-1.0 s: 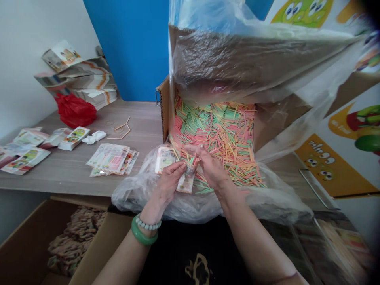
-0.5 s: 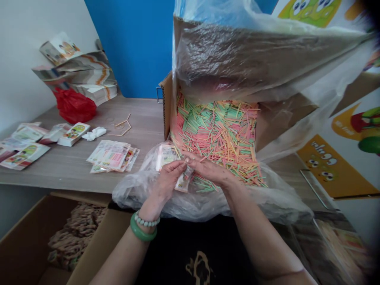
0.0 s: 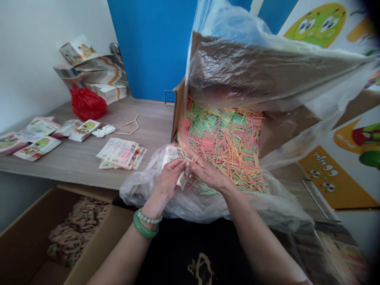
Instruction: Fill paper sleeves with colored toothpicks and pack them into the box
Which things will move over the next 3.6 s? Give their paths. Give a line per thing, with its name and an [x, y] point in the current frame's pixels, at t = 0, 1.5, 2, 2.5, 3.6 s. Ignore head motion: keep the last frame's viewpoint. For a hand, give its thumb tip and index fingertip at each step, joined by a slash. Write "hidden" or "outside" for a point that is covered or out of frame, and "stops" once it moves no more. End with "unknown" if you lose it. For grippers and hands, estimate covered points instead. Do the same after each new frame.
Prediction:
stack of filled paper sleeves: [121, 154] [120, 155] [116, 156] [109, 165] [104, 154]
left hand: [190, 163]/[190, 166] [119, 142]/[115, 143] [119, 155]/[113, 150] [109, 169]/[101, 156] [107, 166]/[100, 146]
right hand: [186, 163]/[181, 155] [123, 154]/[129, 158] [123, 159]/[128, 159] unknown

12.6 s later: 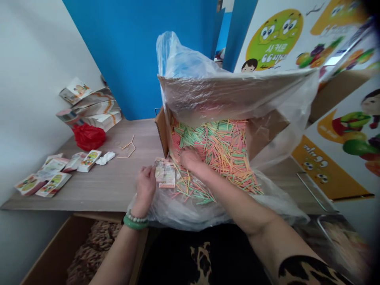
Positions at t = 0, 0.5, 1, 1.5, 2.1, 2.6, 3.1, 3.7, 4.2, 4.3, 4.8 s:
printed paper sleeve: hidden [158, 170] [150, 167] [192, 185] [168, 193] [183, 191] [175, 187] [192, 186] [191, 187] stops
small bunch of colored toothpicks: hidden hidden [193, 146] [193, 151] [192, 157] [195, 177] [189, 183] [207, 173] [203, 175] [203, 175] [194, 179]
left hand: [154, 168]/[157, 173] [163, 171]/[161, 169] [150, 162]/[151, 168] [195, 182]/[198, 179] [174, 191]/[172, 187] [180, 193]/[184, 191] [177, 187]/[177, 183] [195, 185]/[189, 192] [201, 185]/[193, 192] [200, 186]/[192, 192] [200, 188]/[196, 194]
right hand: [183, 158]/[181, 156] [184, 157]/[183, 155] [195, 146]/[193, 147] [191, 183]/[187, 181] [196, 159]/[192, 160] [192, 176]/[194, 175] [188, 187]/[185, 186] [209, 163]/[208, 167] [203, 165]/[203, 168] [205, 164]/[205, 168] [191, 173]/[191, 177]

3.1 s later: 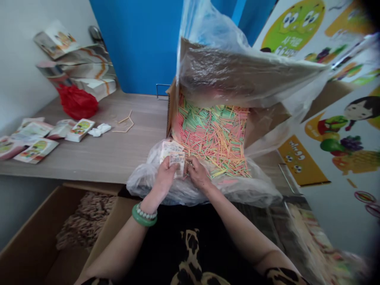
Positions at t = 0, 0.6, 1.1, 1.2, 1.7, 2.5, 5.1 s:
printed paper sleeve: [177, 164] [196, 163] [195, 164] [194, 165] [195, 165] [188, 166] [119, 163]
small bunch of colored toothpicks: [190, 162] [215, 151] [209, 152] [210, 152] [200, 156] hidden hidden
left hand: [180, 164]/[180, 160] [198, 163]/[191, 169] [203, 163]/[195, 169] [203, 163]/[194, 169] [203, 165]/[197, 170] [188, 161]/[191, 164] [115, 156]/[116, 158]
right hand: [188, 166]/[185, 165] [218, 142]/[215, 146] [211, 143]/[210, 147] [213, 143]/[211, 147] [197, 150]/[196, 154] [193, 165]/[195, 169] [190, 149]/[188, 150]

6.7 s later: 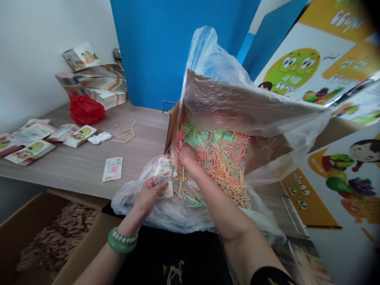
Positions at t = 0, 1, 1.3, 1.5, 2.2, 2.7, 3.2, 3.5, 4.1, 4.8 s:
printed paper sleeve: [164, 184] hidden hidden hidden [177, 194] [185, 195] [182, 191] [179, 184] [120, 174] [114, 163]
small bunch of colored toothpicks: hidden hidden hidden hidden [198, 178] [188, 181] [183, 179] hidden hidden hidden

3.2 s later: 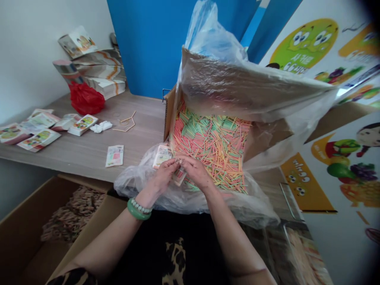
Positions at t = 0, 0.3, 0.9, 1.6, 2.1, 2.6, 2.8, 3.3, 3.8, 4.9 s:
printed paper sleeve: [179, 174] [176, 168] [122, 159] [116, 149] stops
clear plastic box liner: [195, 201] [195, 201] [195, 201] [186, 198] [191, 196] [187, 196] [193, 181] [191, 193] [194, 183] [193, 189]
left hand: [183, 162]/[184, 165] [174, 164]/[176, 165] [122, 149]/[124, 155] [166, 191]/[169, 185] [160, 181]/[169, 179] [175, 183]/[180, 185] [174, 167]/[183, 164] [176, 185]/[182, 184] [185, 171]/[189, 169] [182, 187]/[185, 188]
right hand: [183, 160]/[177, 159] [174, 170]/[175, 170] [182, 173]/[178, 174] [170, 179]/[169, 177] [198, 162]/[195, 161] [199, 199]/[197, 190] [215, 174]/[211, 172] [206, 196]/[199, 182] [207, 154]/[204, 152] [197, 155]/[196, 152]

